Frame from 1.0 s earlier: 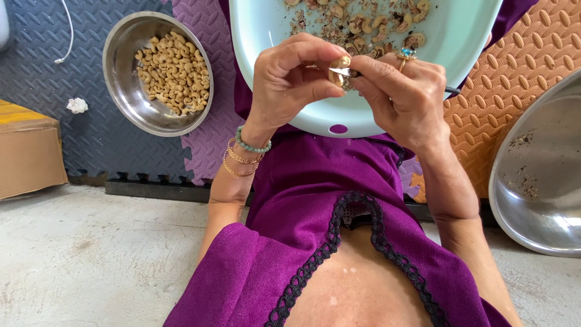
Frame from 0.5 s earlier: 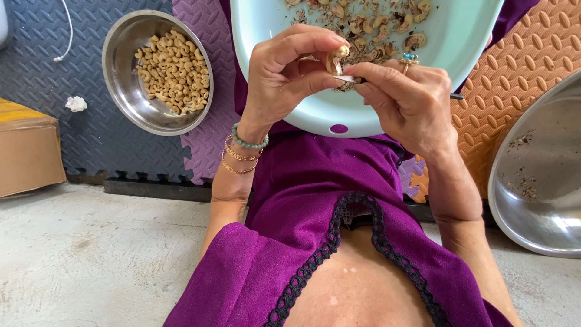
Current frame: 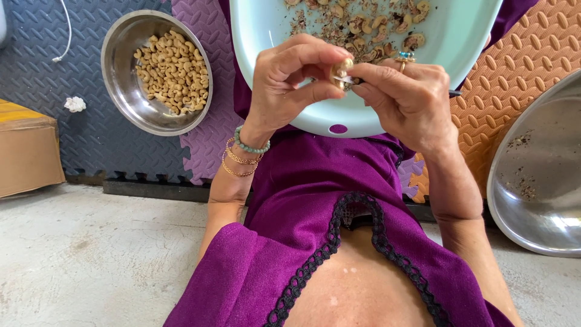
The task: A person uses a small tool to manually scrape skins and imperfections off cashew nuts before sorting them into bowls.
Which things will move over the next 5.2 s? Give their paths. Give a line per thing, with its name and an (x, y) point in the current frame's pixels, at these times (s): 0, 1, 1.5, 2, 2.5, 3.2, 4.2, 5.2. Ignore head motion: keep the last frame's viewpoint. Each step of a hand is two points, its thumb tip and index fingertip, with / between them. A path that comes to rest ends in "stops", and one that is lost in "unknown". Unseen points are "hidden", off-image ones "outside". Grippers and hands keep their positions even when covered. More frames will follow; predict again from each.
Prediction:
cashew nut: (340, 73) (340, 65) (342, 64) (337, 59) (341, 56) (341, 58) (344, 55) (336, 32)
small black-handled knife: (356, 81) (355, 78) (357, 76) (352, 66) (366, 62) (364, 60) (382, 64) (353, 62)
left hand: (346, 91)/(341, 56) (342, 85)/(338, 47) (343, 87)/(342, 42) (342, 83)/(336, 45) (343, 80)/(342, 39) (346, 80)/(350, 41) (335, 59)/(344, 36) (332, 56)/(322, 40)
right hand: (355, 85)/(352, 68) (354, 82)/(352, 64) (355, 83)/(352, 65) (350, 70)/(355, 48) (368, 67)/(368, 50) (365, 63)/(361, 54) (353, 59)/(359, 53) (354, 67)/(348, 48)

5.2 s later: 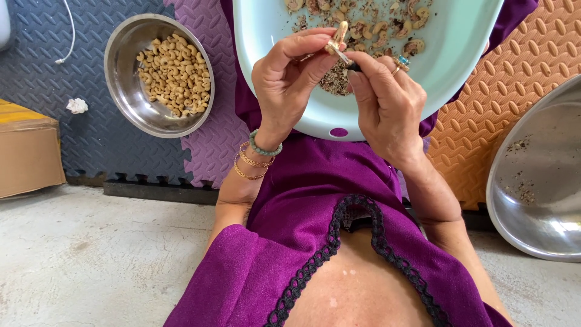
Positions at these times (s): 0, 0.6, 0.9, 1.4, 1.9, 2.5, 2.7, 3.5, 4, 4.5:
cashew nut: (337, 37) (337, 37) (338, 37) (336, 36) (337, 35) (348, 43) (349, 38) (349, 35) stops
small black-handled knife: (354, 66) (354, 58) (354, 64) (352, 55) (361, 56) (388, 55) (382, 57) (361, 63) (360, 55) (363, 62)
left hand: (333, 60)/(324, 45) (332, 60)/(323, 43) (334, 60)/(326, 41) (329, 58)/(324, 42) (329, 58)/(324, 39) (344, 63)/(343, 31) (339, 59)/(336, 35) (335, 54)/(336, 31) stops
right hand: (355, 72)/(349, 53) (355, 62)/(354, 42) (355, 69)/(349, 53) (352, 59)/(357, 38) (358, 63)/(356, 45) (354, 55)/(359, 52) (349, 56)/(357, 53) (358, 67)/(358, 49) (360, 58)/(363, 39) (362, 69)/(361, 50)

